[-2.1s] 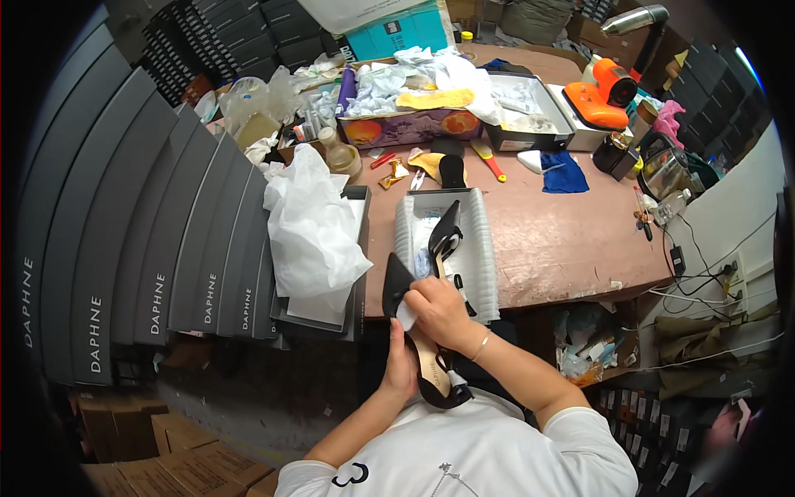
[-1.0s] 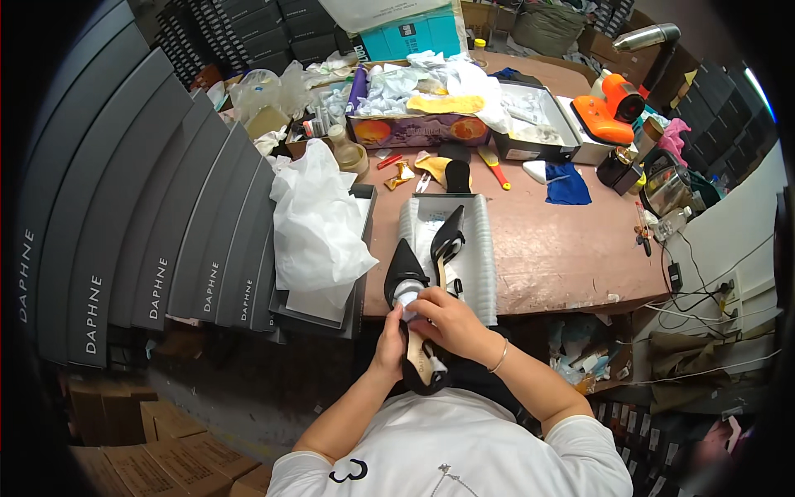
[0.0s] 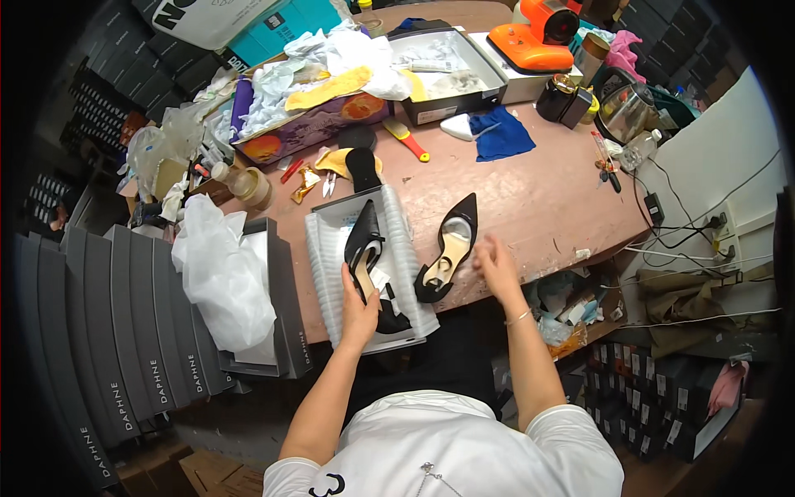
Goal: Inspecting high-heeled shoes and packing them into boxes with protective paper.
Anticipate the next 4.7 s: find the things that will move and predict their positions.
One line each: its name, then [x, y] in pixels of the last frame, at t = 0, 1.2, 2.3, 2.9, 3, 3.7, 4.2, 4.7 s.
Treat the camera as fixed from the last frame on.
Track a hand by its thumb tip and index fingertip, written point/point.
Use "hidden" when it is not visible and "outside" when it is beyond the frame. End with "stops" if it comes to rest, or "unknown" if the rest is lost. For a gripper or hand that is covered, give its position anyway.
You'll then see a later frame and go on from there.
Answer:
black pointed high-heeled shoe: [448, 252] [385, 306] [376, 319] [390, 297] [391, 297] [394, 297] [466, 193] [476, 259]
black pointed high-heeled shoe: [366, 261] [304, 333] [296, 397] [320, 339] [321, 340] [315, 369] [303, 394] [294, 369]
crumpled paper toe stuffing: [456, 229] [380, 282] hidden hidden hidden hidden hidden hidden
left hand: [373, 289]/[344, 264] [314, 343]/[329, 320] [321, 341]/[350, 329] [326, 296]/[364, 294] [325, 293]/[363, 291] [328, 327]/[368, 315] [369, 373]/[375, 354] [229, 265]/[204, 229]
right hand: [473, 246]/[480, 237] [409, 340]/[404, 318] [391, 326]/[382, 332] [409, 282]/[388, 293] [411, 278]/[390, 288] [422, 302]/[406, 319] [475, 205]/[485, 206] [418, 395]/[376, 341]

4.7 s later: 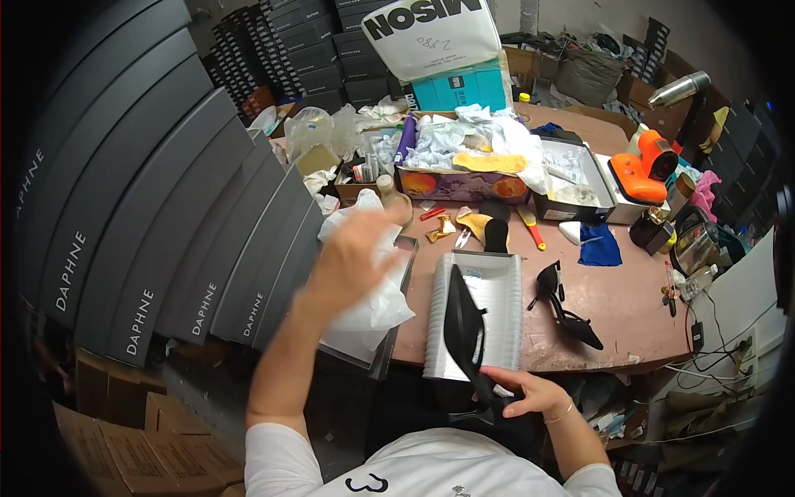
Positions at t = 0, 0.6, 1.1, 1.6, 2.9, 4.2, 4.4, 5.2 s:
black pointed high-heeled shoe: [470, 342] [553, 368] [520, 372] [527, 385] [499, 318] [453, 316] [455, 302] [462, 323]
white translucent shoe bag: [370, 292] [465, 250] [481, 328] [514, 317] [503, 330] [452, 319] [456, 302] [461, 326]
left hand: [405, 259]/[397, 223] [435, 243]/[421, 231] [424, 368]/[433, 346] [515, 323]/[514, 314] [480, 367]/[475, 339] [438, 281]/[435, 280] [458, 324]/[455, 319] [419, 346]/[431, 346]
right hand: [500, 416]/[473, 369] [602, 443]/[551, 405] [552, 399]/[517, 372] [575, 413]/[523, 390] [480, 362]/[494, 326] [448, 348]/[461, 326] [457, 334]/[462, 310] [464, 363]/[477, 357]

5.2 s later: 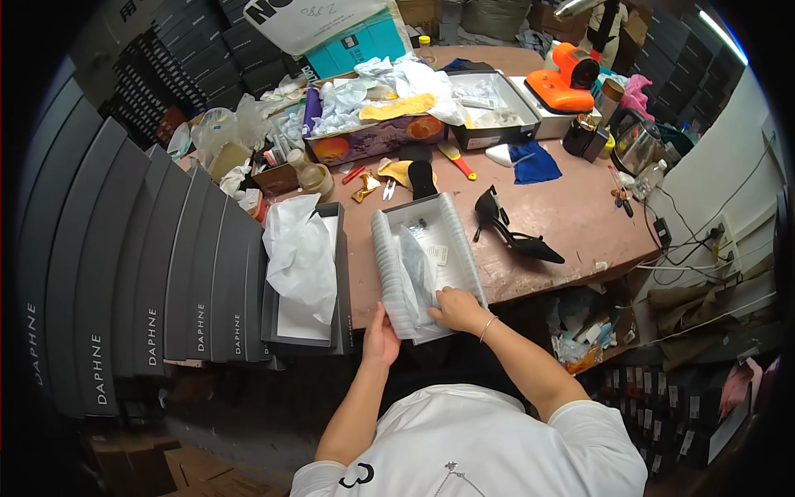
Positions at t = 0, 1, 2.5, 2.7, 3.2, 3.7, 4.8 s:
black pointed high-heeled shoe: [513, 232] [514, 229] [453, 267] [478, 270] [483, 286] [465, 297] [412, 271]
white translucent shoe bag: [299, 255] [299, 255] [299, 237] [347, 151] [419, 248] [432, 250] [430, 264]
white ribbed foam sheet: [441, 261] [428, 268] [419, 274] stops
left hand: [380, 305]/[393, 302] [441, 301]/[428, 280] [281, 186]/[278, 189] [323, 144]/[317, 146] [367, 266]/[378, 257] [415, 257]/[425, 239] [461, 404]/[472, 380]
right hand: [431, 310]/[443, 301] [514, 257]/[522, 236] [514, 336]/[486, 305] [561, 331]/[515, 307] [531, 280]/[489, 276] [537, 296]/[498, 288] [439, 295]/[442, 254]

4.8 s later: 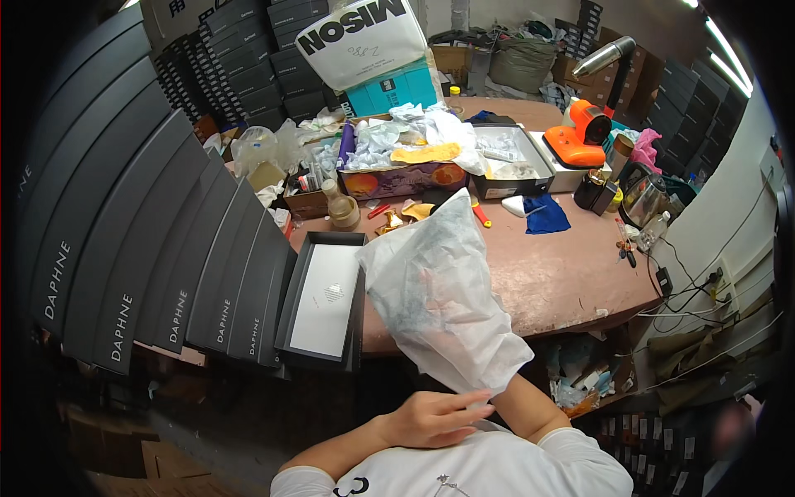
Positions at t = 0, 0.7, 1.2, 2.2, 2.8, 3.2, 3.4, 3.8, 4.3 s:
black pointed high-heeled shoe: [429, 292] [411, 339] [432, 284] [422, 290] hidden hidden hidden hidden hidden
white translucent shoe bag: [441, 296] [408, 341] [432, 283] [422, 288] hidden hidden hidden hidden hidden
gray shoebox base: [440, 316] [440, 316] [440, 316] [440, 316] [440, 316] [440, 316] [440, 316] [418, 315] [476, 301]
gray DAPHNE box lid: [323, 296] [323, 296] [323, 296] [323, 296] [323, 296] [320, 297] [323, 289] [428, 308] [479, 289]
white ribbed foam sheet: [430, 305] [430, 305] [430, 305] [465, 286] [411, 310] [419, 300] [420, 323] [384, 295] hidden
left hand: [458, 423]/[471, 398] [358, 344]/[347, 289] [441, 293]/[445, 301] [447, 306]/[438, 307] [431, 367]/[418, 337] [435, 371]/[422, 344] [406, 368]/[393, 345] [383, 322]/[375, 315] [442, 314]/[441, 307]
right hand: [448, 322]/[453, 287] [490, 362]/[472, 326] [440, 325]/[449, 290] [501, 320]/[496, 323] [401, 306]/[401, 283] [360, 294]/[351, 286] [372, 303]/[354, 275] [452, 306]/[453, 300] [507, 295]/[505, 281]

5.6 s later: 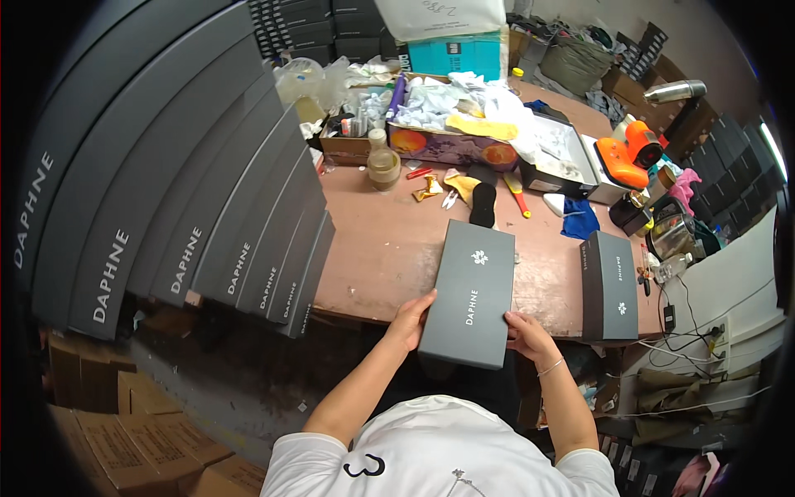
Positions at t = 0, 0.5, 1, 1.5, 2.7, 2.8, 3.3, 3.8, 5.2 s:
gray shoebox base: [467, 301] [475, 286] [475, 286] [475, 286] [475, 286] [475, 286] [475, 286] [475, 286] [451, 274]
gray DAPHNE box lid: [470, 293] [421, 269] [378, 260] stops
white ribbed foam sheet: hidden [472, 286] [470, 287] [402, 285] [396, 281] [396, 281] [402, 279] [513, 278] [465, 283]
shoe wrapped in white bag: hidden hidden hidden [464, 292] [534, 266] [551, 261] stops
small blue-and-white packet: hidden hidden hidden hidden [424, 317] [432, 320] [443, 319] hidden hidden
left hand: [431, 291]/[439, 294] [382, 295]/[374, 263] [433, 361]/[442, 346] [428, 306]/[414, 278] [426, 298]/[432, 285] [436, 300]/[439, 289] [444, 294]/[437, 287] [435, 300]/[419, 278] [417, 265]/[412, 251]
right hand: [509, 310]/[498, 314] [408, 323]/[413, 313] [470, 312]/[476, 308] [468, 259]/[457, 236] [542, 293]/[541, 267] [549, 291]/[553, 272] [493, 285]/[495, 275] [559, 317]/[549, 313] [488, 267]/[485, 263]

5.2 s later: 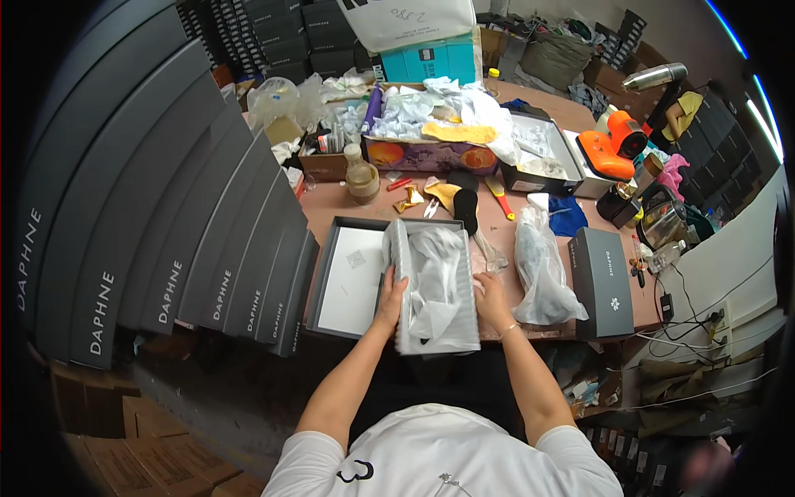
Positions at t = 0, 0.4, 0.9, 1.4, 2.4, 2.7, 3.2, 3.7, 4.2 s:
white ribbed foam sheet: [441, 298] [456, 271] stops
black pointed high-heeled shoe: [434, 283] [423, 290] [395, 284] [439, 300] [532, 297] [453, 350] [429, 348] [409, 324] [420, 340]
white translucent shoe bag: [434, 283] [426, 289] [401, 277] [436, 295] [357, 250] [349, 251] stops
crumpled paper toe stuffing: hidden hidden hidden hidden [505, 307] [492, 297] [467, 277] [437, 254] [437, 254]
left hand: [401, 279]/[397, 264] [375, 297]/[370, 279] [400, 276]/[414, 263] [376, 293]/[387, 271] [338, 255]/[332, 230] [399, 312]/[428, 321] [383, 337]/[401, 323] [364, 316]/[400, 314] [375, 321]/[404, 319]
right hand: [474, 275]/[471, 270] [438, 279]/[443, 245] [462, 314]/[454, 296] [449, 322]/[448, 294] [489, 308]/[489, 264] [434, 309]/[423, 271] [409, 330]/[406, 288] [412, 302]/[408, 276] [409, 310]/[401, 282]

